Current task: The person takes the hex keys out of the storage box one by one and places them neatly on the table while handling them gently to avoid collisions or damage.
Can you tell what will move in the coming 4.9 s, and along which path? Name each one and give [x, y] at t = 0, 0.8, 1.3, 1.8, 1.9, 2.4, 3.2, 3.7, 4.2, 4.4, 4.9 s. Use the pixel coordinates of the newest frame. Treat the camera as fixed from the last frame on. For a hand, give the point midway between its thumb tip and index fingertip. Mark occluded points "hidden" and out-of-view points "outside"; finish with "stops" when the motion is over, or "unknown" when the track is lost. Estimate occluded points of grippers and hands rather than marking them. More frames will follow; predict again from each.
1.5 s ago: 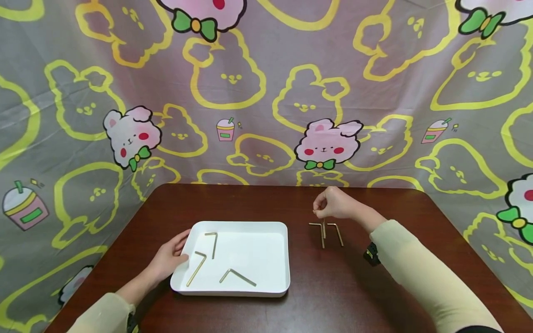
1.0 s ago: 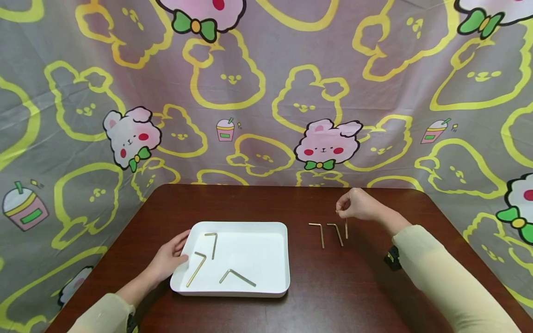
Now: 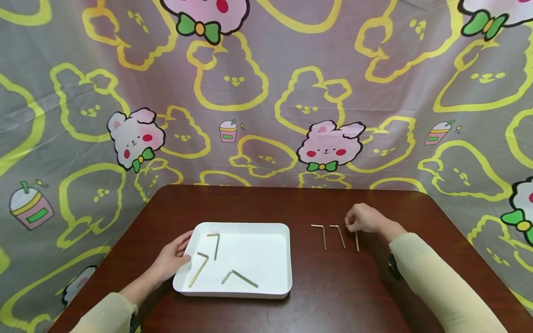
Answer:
right hand: [351, 229] [349, 230] [348, 229] [336, 214] [328, 213] [281, 222] [233, 259] [229, 278] [229, 280] [230, 279] [234, 279]

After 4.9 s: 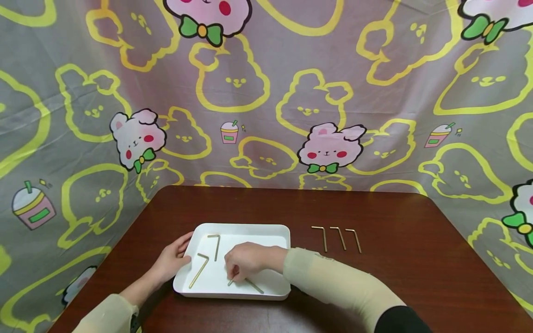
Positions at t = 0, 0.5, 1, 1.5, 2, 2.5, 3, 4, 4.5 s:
long brass hex key: [250, 282] [252, 278] [254, 255] [270, 241] [294, 236] [311, 236] [326, 249] [333, 271] [334, 272]
right hand: [235, 281] [237, 273] [240, 250] [256, 233] [283, 221] [303, 221] [319, 234] [327, 257] [326, 258]

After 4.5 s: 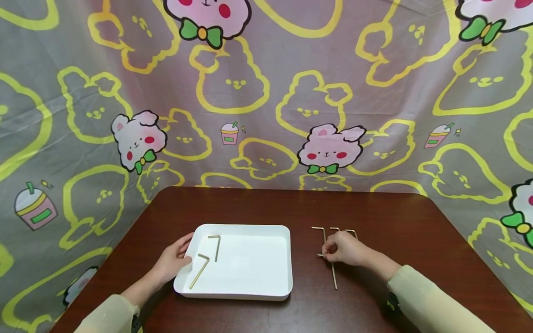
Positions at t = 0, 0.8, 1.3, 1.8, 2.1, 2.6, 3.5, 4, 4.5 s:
right hand: [326, 258] [326, 259] [324, 259] [318, 253] [315, 247] [303, 236] [260, 227] [238, 229] [221, 236]

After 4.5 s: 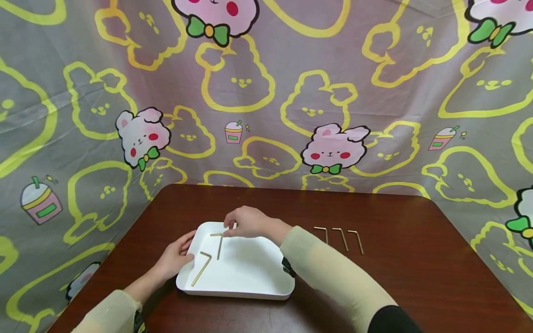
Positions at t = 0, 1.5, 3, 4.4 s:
long brass hex key: [202, 268] [203, 269] [221, 271] [228, 259]
right hand: [224, 234] [208, 256] [217, 258] [219, 243]

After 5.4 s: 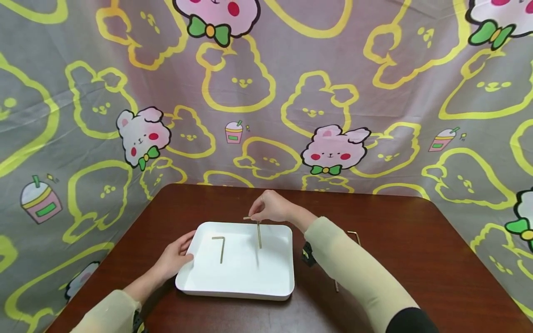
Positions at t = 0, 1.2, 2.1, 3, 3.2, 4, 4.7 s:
long brass hex key: [259, 232] [320, 235] [350, 250] [362, 266] [361, 268] [359, 272] [358, 272]
right hand: [250, 220] [311, 222] [344, 236] [354, 252] [352, 253] [349, 259] [348, 258]

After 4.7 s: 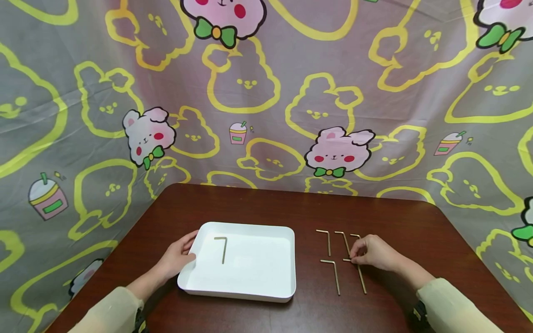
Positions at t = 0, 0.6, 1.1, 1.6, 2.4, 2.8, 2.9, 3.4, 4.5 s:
right hand: [351, 262] [337, 248] [311, 236] [281, 224] [245, 230] [229, 237] [227, 237] [218, 246] [223, 250]

